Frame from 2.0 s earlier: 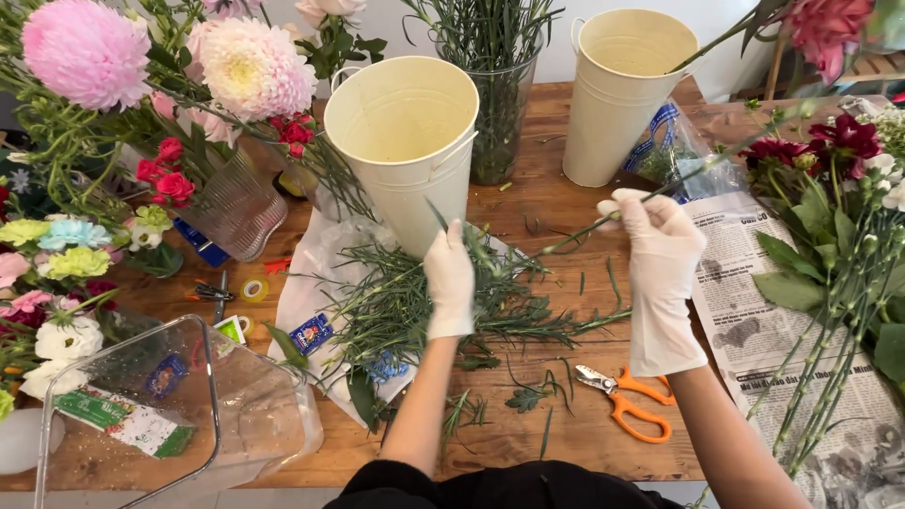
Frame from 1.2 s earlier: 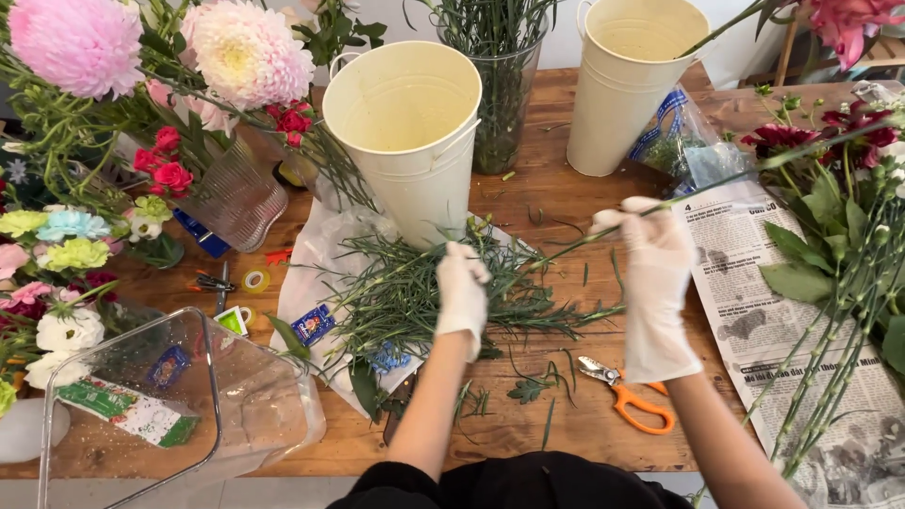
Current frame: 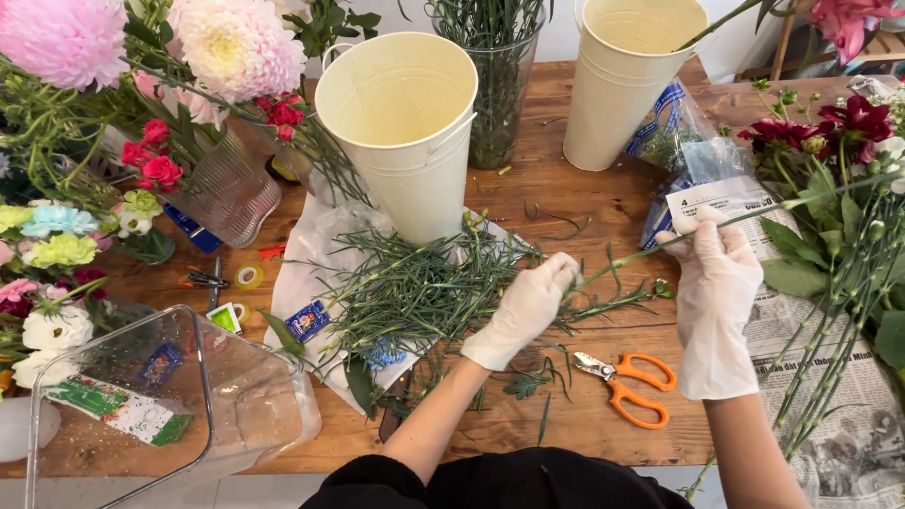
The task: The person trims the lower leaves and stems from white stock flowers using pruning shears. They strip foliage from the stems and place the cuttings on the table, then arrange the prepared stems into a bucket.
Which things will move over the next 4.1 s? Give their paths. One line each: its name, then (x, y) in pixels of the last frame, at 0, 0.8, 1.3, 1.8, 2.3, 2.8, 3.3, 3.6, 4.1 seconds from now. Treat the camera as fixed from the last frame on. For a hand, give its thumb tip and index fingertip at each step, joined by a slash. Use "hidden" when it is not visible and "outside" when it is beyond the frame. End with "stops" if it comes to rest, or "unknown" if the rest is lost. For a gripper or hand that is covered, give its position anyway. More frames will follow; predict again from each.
long carnation stem with buds: (735, 221) (764, 237) (766, 226) (775, 246) (780, 232) (789, 234) (842, 248) (841, 229) (817, 250)
left hand: (567, 266)/(574, 285) (444, 249)/(429, 239) (597, 265)/(604, 273) (451, 257)/(443, 247) (581, 326)/(611, 306) (552, 330)/(533, 337) (500, 296)/(466, 315) (487, 293)/(462, 239) (586, 284)/(594, 269)
right hand: (708, 219)/(704, 209) (788, 215)/(789, 219) (711, 225)/(716, 239) (833, 221)/(825, 226) (779, 217)/(772, 229) (793, 211)/(790, 219) outside/(903, 221) outside/(903, 216) (772, 244)/(767, 251)

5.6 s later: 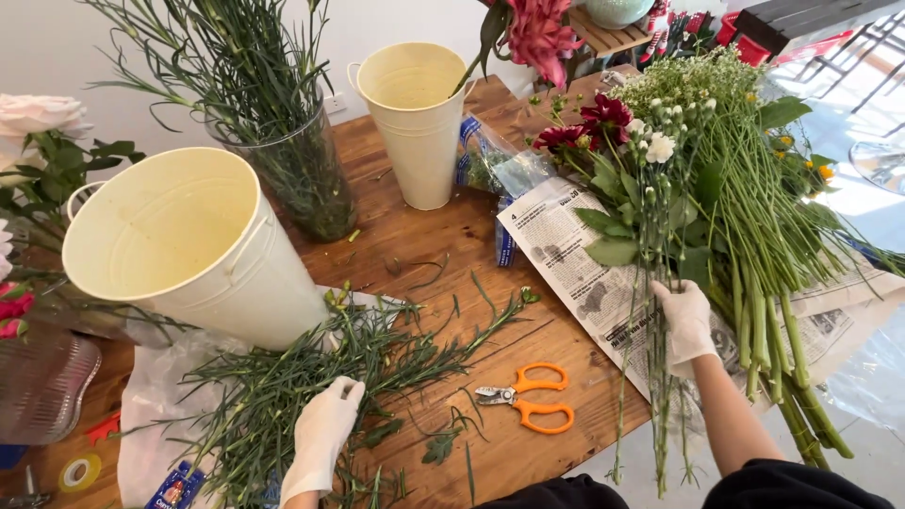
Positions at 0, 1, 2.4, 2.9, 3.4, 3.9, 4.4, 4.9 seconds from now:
long carnation stem with buds: (662, 290) (721, 243) (669, 246) (706, 227) (712, 215) stops
carnation stem with white blooms: (653, 283) (653, 283) (635, 228) (645, 216) (636, 229) (623, 215) (614, 194) (609, 199)
small white carnation head: hidden hidden (596, 147) (585, 146) (554, 162) (555, 157) (544, 167) hidden
left hand: (355, 382)/(357, 395) (361, 377)/(366, 395) (636, 202)/(626, 201) (637, 207)/(631, 208) (615, 208)/(609, 212) (610, 219)/(608, 222) (578, 191)/(580, 185) (588, 217)/(585, 224)
right hand: (652, 281)/(667, 287) (714, 255)/(710, 254) (634, 299)/(637, 293) (679, 279)/(673, 274) (673, 279)/(680, 272) (602, 209)/(601, 202) (588, 213)/(585, 213) (593, 217)/(591, 222)

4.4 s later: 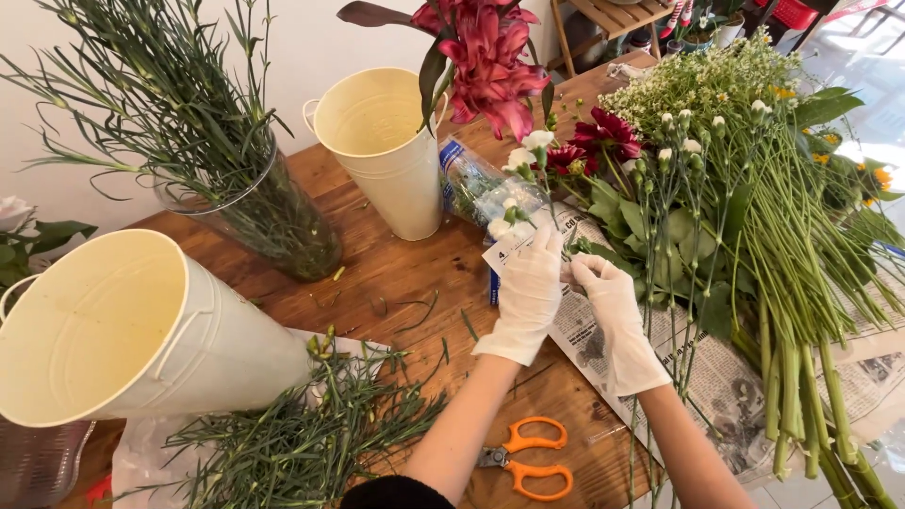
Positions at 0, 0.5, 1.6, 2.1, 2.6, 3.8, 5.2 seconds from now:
carnation stem with white blooms: (580, 276) (577, 274) (658, 328) (621, 392) stops
leafy carnation stem with one bud: (417, 421) (417, 421) (417, 421) (408, 386) (338, 353) (320, 399) (387, 334)
small white carnation head: (506, 228) hidden outside outside stops
left hand: (551, 250)/(554, 241) (571, 268)/(569, 275) (358, 455)/(364, 441) (372, 426)/(373, 412) (305, 437)/(312, 403) (308, 334)/(323, 342) (297, 433)/(272, 451)
right hand: (569, 267)/(566, 266) (576, 270)/(574, 275) (653, 264)/(655, 260) (443, 416)/(447, 404) (332, 367)/(336, 357) (354, 389)/(368, 381) (416, 319)/(405, 310)

